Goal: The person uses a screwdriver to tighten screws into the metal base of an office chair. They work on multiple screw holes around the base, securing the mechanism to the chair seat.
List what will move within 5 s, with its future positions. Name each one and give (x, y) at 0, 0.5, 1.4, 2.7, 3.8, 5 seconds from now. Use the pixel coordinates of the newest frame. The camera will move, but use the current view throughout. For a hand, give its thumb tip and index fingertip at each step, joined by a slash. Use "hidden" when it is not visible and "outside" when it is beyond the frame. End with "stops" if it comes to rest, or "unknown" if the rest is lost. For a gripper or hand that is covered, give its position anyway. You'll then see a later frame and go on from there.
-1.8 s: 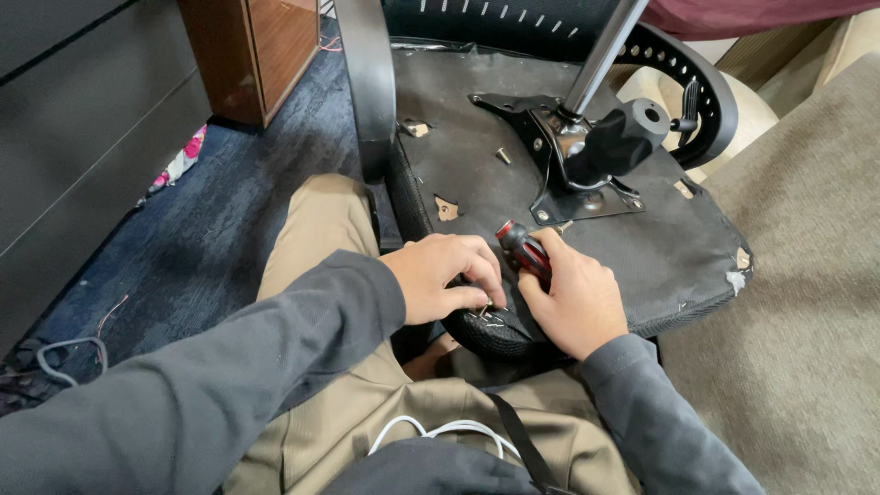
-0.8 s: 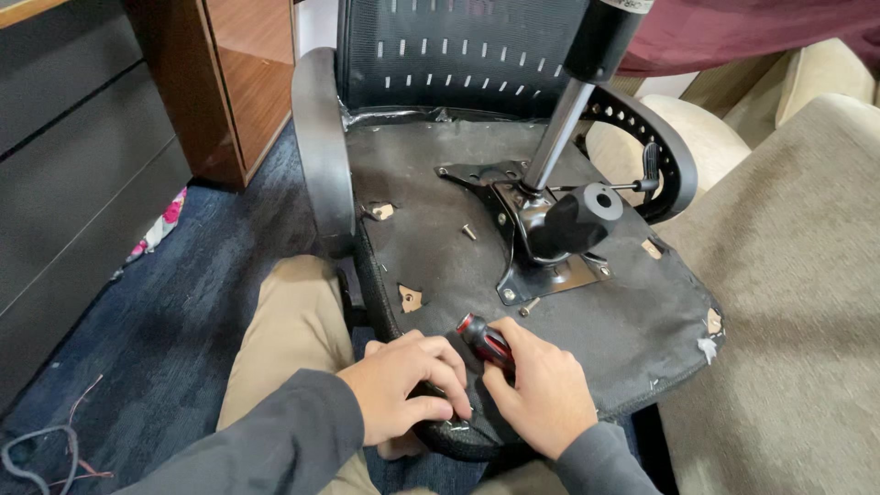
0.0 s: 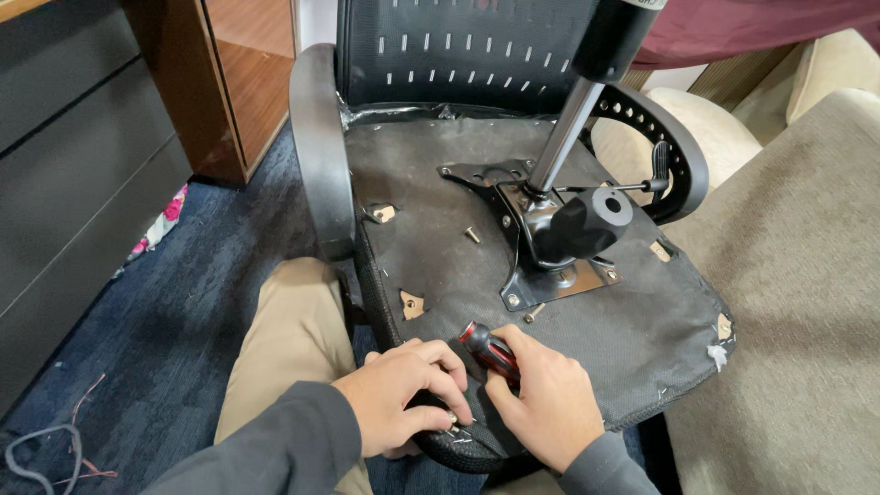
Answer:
left hand: (449, 432)/(464, 424) (452, 430)/(470, 418) (449, 438)/(452, 408) (442, 424)/(473, 417) (439, 427)/(477, 399) (444, 436)/(441, 416)

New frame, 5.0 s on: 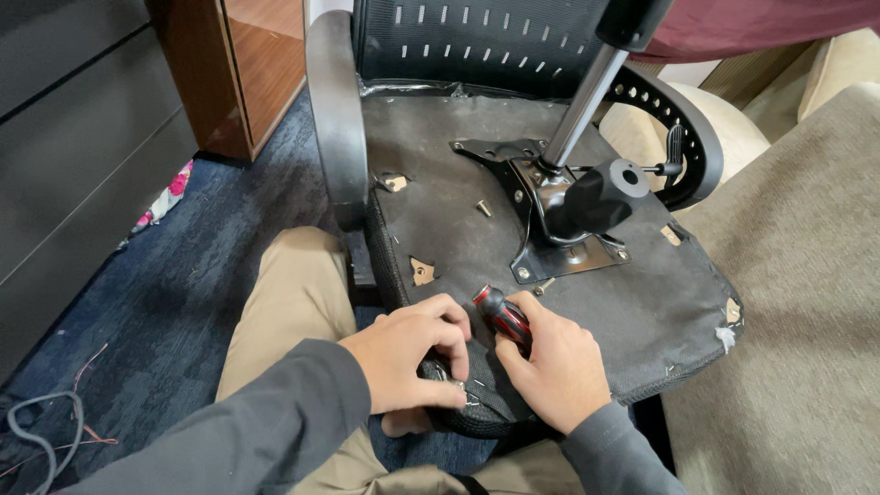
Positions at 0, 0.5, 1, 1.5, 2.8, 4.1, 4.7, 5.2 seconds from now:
red and black screwdriver: (510, 320) (510, 322) (511, 322) (509, 321) (510, 319) (510, 318) (557, 300) (580, 333)
left hand: (452, 400)/(449, 382) (457, 388)/(472, 388) (451, 407)/(459, 380) (457, 395)/(464, 383) (452, 400)/(449, 376) (455, 396)/(452, 376) (436, 374)/(460, 359) (438, 389)/(451, 375)
right hand: (500, 336)/(507, 314) (500, 337)/(506, 313) (501, 336)/(507, 312) (501, 336)/(506, 311) (500, 334)/(505, 311) (500, 332)/(505, 311) (534, 326)/(551, 306) (590, 315)/(577, 316)

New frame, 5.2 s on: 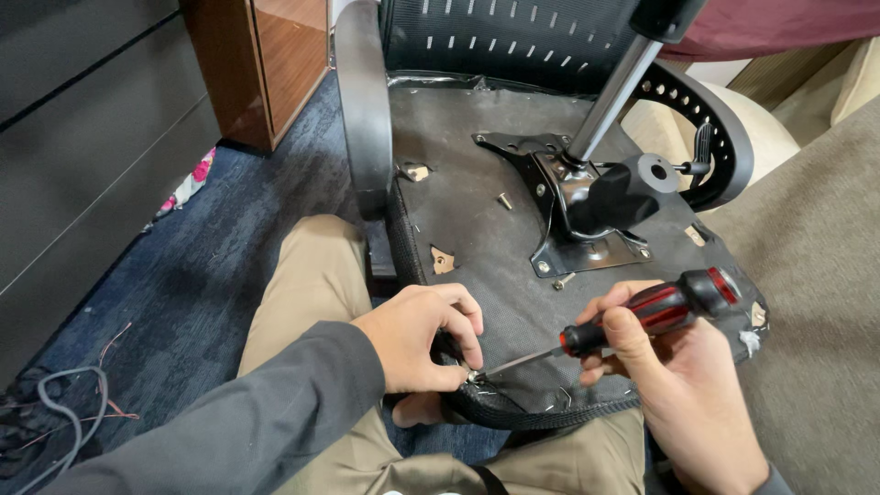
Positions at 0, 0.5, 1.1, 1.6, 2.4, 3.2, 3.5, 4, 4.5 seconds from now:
red and black screwdriver: (605, 329) (602, 328) (601, 328) (604, 310) (582, 293) (591, 309) (593, 309) (594, 316) (593, 333)
left hand: (457, 378)/(471, 366) (458, 389)/(470, 369) (464, 381)/(475, 369) (469, 384)/(478, 367) (469, 384)/(480, 370) (457, 359)/(483, 347) (457, 364)/(482, 348) stops
right hand: (616, 310)/(602, 311) (614, 300)/(598, 301) (589, 341)/(595, 299) (561, 328)/(580, 300) (540, 308)/(557, 271) (562, 319)/(571, 285) (565, 325)/(584, 285) (573, 339)/(578, 285) (545, 353)/(574, 306)

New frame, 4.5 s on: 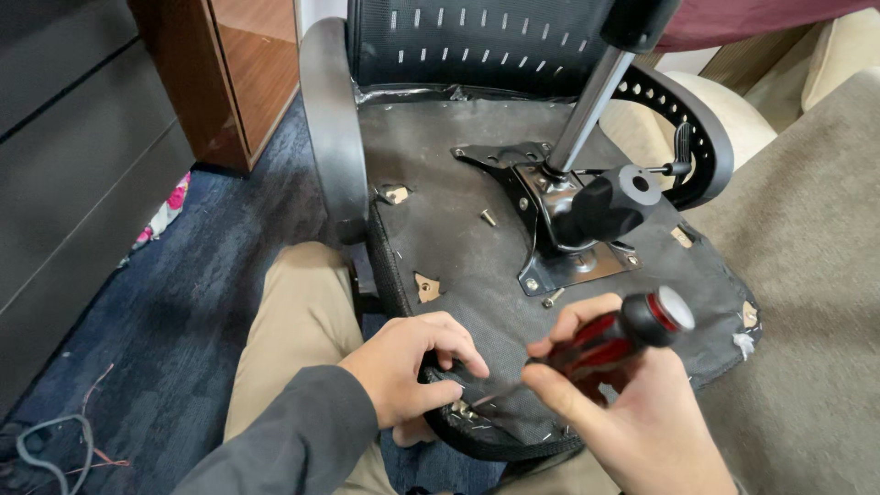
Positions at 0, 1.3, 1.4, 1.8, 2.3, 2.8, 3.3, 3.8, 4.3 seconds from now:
red and black screwdriver: (584, 353) (578, 330) (584, 329) (590, 355) (569, 332) (578, 348) (555, 324) (578, 335) (577, 336)
left hand: (452, 396)/(478, 375) (470, 431)/(474, 412) (471, 419)/(474, 412) (467, 421)/(469, 411) (464, 423)/(472, 414) (466, 425)/(471, 414) (464, 421)/(472, 414) (460, 417)/(475, 412) (457, 386)/(483, 391)
right hand: (537, 378)/(563, 326) (549, 362)/(567, 326) (556, 354)/(570, 306) (553, 375)/(576, 310) (561, 371)/(563, 309) (557, 379)/(562, 325) (557, 361)/(543, 304) (547, 368)/(558, 319) (542, 361)/(559, 324)

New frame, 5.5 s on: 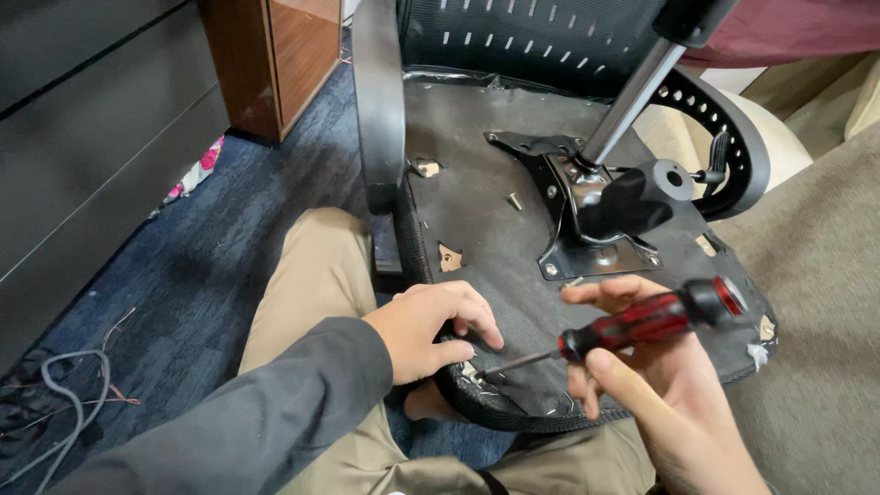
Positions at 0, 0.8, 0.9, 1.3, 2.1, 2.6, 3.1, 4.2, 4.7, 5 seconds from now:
left hand: (468, 359)/(493, 345) (468, 359)/(495, 354) (468, 359)/(494, 354) (469, 361)/(495, 356) (466, 359)/(493, 354) (467, 357)/(494, 353) (470, 368)/(490, 362) (472, 358)/(499, 352) stops
right hand: (592, 356)/(610, 297) (564, 341)/(596, 311) (582, 347)/(599, 295) (578, 332)/(599, 303) (577, 341)/(613, 320) (589, 334)/(598, 302) (580, 353)/(600, 296) (584, 357)/(594, 297) (586, 341)/(601, 302) (583, 352)/(588, 309)

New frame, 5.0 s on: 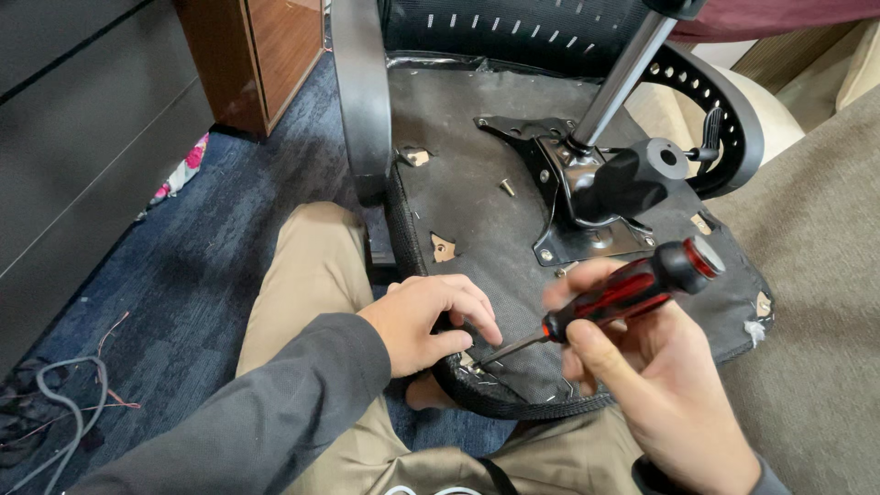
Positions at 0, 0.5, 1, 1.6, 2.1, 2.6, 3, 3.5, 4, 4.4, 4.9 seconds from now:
right hand: (578, 336)/(581, 293) (588, 326)/(596, 285) (581, 320)/(586, 280) (586, 338)/(609, 273) (576, 325)/(592, 272) (591, 337)/(601, 276) (547, 324)/(587, 287) (567, 329)/(585, 288) (576, 326)/(594, 271) (572, 317)/(589, 266) (572, 326)/(586, 279)

